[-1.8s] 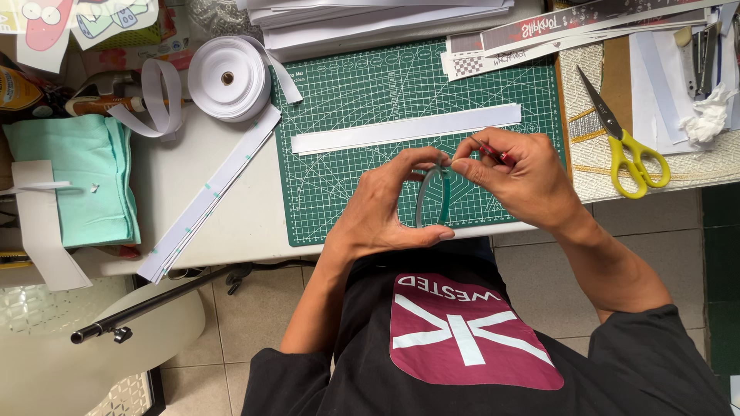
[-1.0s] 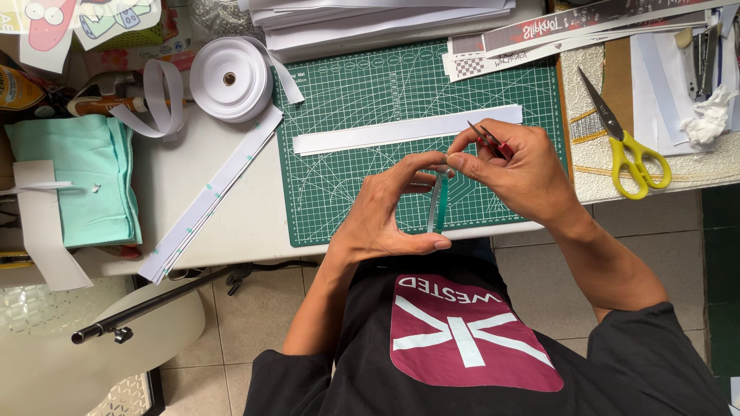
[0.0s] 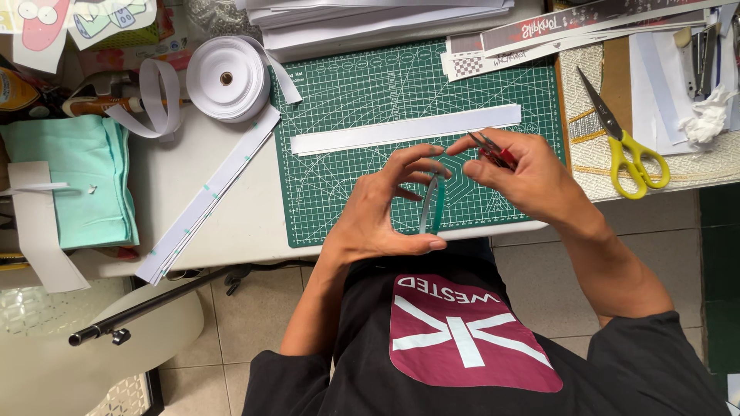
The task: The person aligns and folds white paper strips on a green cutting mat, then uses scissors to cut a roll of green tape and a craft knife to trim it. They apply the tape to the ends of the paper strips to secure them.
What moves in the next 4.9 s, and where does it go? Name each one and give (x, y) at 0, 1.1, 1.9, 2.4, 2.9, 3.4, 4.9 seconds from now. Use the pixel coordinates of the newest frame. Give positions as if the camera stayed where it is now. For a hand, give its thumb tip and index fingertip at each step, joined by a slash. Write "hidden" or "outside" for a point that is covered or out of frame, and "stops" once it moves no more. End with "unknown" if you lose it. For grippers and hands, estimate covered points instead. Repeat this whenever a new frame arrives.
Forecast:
green tape roll: (432, 206) (435, 219) (424, 217) (428, 220) (428, 220) (430, 187) (437, 194)
left hand: (442, 246)/(434, 149) (449, 254)/(436, 153) (439, 248)/(419, 145) (443, 250)/(430, 147) (441, 250)/(428, 149) (452, 230)/(400, 130) (456, 235)/(416, 140)
right hand: (467, 167)/(455, 154) (448, 161)/(444, 158) (478, 166)/(461, 188) (457, 179)/(452, 197) (458, 177)/(460, 198) (459, 180)/(451, 154) (446, 156)/(449, 149)

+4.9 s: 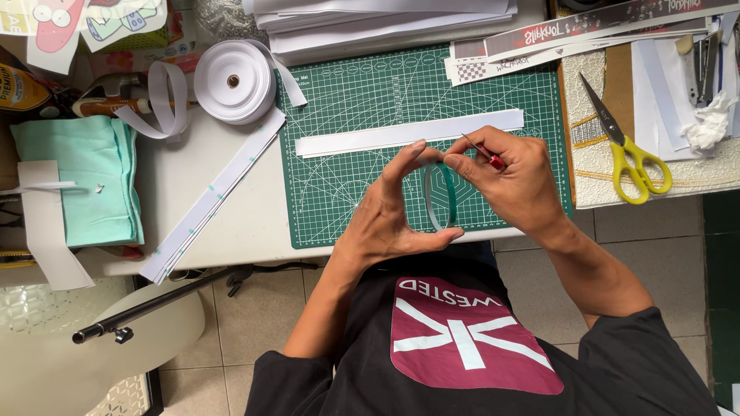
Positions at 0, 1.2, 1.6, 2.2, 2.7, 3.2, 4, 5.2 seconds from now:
green tape roll: (439, 196) (429, 215) (426, 209) (428, 214) (423, 205) (458, 173) (611, 101) (611, 101)
red-handled thread snips: (488, 156) hidden hidden hidden hidden (508, 213) hidden (659, 114)
left hand: (459, 237)/(419, 143) (443, 245)/(401, 135) (441, 242)/(394, 135) (441, 246)/(398, 136) (439, 238)/(387, 131) (476, 206)/(391, 117) (368, 177)/(306, 147) (431, 209)/(400, 175)
right hand: (449, 159)/(452, 153) (480, 150)/(446, 163) (467, 169)/(451, 190) (454, 179)/(447, 197) (496, 165)/(473, 177) (474, 218)/(475, 201) (629, 115)/(639, 106) (437, 172)/(448, 159)

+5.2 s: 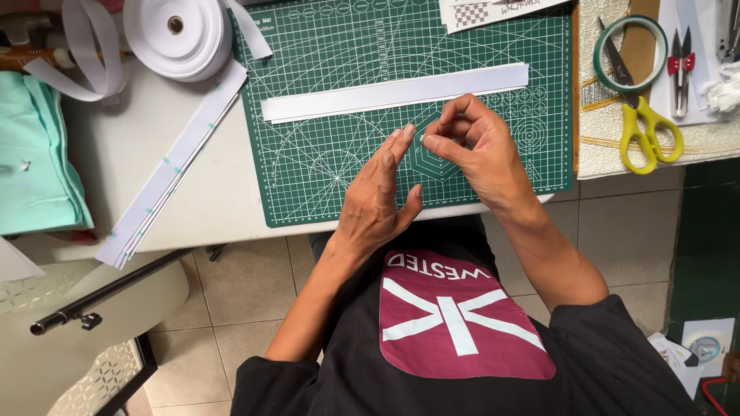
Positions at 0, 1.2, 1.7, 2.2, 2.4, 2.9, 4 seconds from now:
small piece of green tape: hidden (479, 84) (496, 79) (510, 75) (516, 73) hidden hidden
left hand: (421, 182)/(387, 151) (477, 87)/(469, 17) (496, 80)/(514, 3) (500, 80)/(515, 8) (500, 82)/(515, 12) (500, 83)/(522, 18) (502, 82)/(527, 25)
right hand: (428, 140)/(441, 124) (549, 99)/(560, 89) (533, 90)/(544, 81) (536, 89)/(544, 82) (535, 88)/(543, 82) (534, 88)/(541, 82) (542, 85)/(547, 81)

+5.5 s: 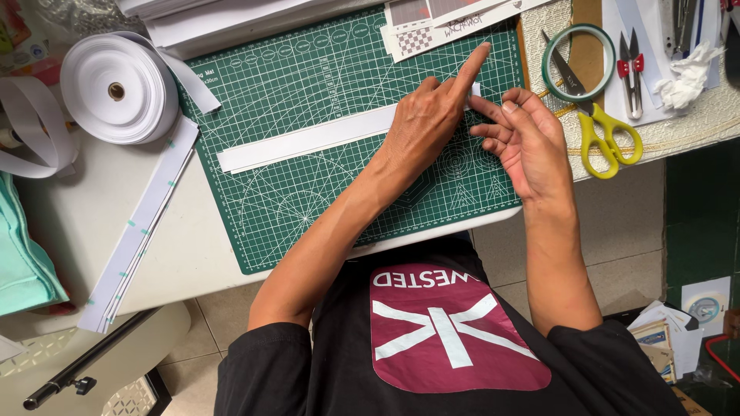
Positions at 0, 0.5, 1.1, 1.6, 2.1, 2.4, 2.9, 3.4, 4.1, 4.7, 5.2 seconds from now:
left hand: (452, 99)/(481, 48) (461, 95)/(478, 44) (455, 94)/(472, 44) (460, 95)/(470, 44) (461, 95)/(470, 43) (460, 95)/(469, 43) (458, 93)/(468, 42) (459, 94)/(466, 40) (445, 145)/(459, 104) (444, 168)/(453, 125) (447, 182)/(449, 123)
right hand: (506, 107)/(505, 99) (484, 114)/(479, 91) (477, 121)/(472, 92) (480, 113)/(472, 88) (482, 104)/(472, 84) (482, 104)/(472, 84) (487, 105)/(475, 84) (482, 123)/(471, 94) (480, 125)/(470, 97) (488, 120)/(485, 97) (471, 139)/(479, 124)

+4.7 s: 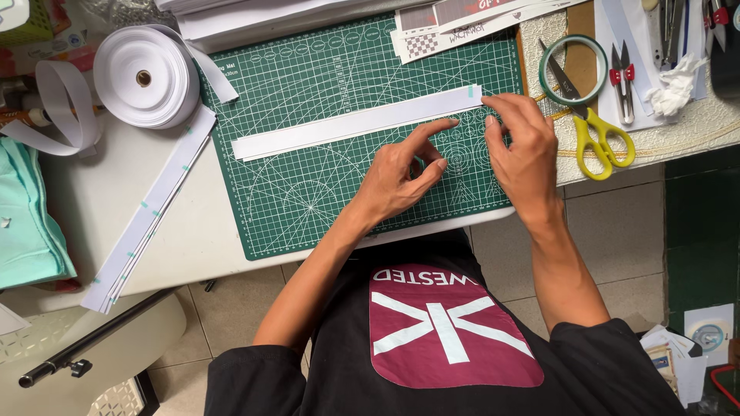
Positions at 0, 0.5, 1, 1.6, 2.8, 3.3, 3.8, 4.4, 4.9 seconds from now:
left hand: (445, 164)/(455, 123) (448, 178)/(451, 121) (447, 175)/(448, 130) (301, 186)/(258, 157) (269, 184)/(225, 151) (248, 183)/(216, 161) (263, 183)/(226, 161) (268, 179)/(231, 161) (272, 179)/(232, 161)
right hand: (488, 120)/(486, 99) (472, 138)/(480, 125) (469, 146)/(484, 129) (368, 119)/(365, 107) (265, 159)/(269, 151) (264, 147)/(259, 142) (262, 147)/(260, 140) stops

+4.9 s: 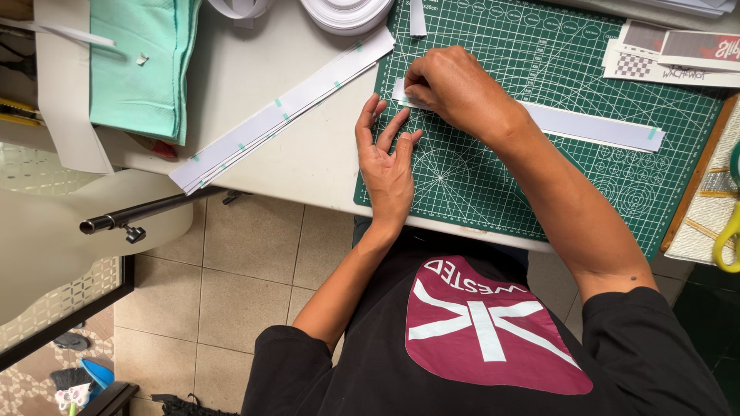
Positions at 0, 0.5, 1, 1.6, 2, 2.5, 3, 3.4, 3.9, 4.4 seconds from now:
left hand: (408, 133)/(377, 96) (407, 131)/(375, 96) (405, 131)/(375, 96) (405, 132)/(376, 98) (404, 133)/(375, 100) (405, 134)/(376, 99) (403, 135)/(374, 101) (382, 106)/(343, 71) (397, 92)/(350, 33) (399, 92)/(350, 32)

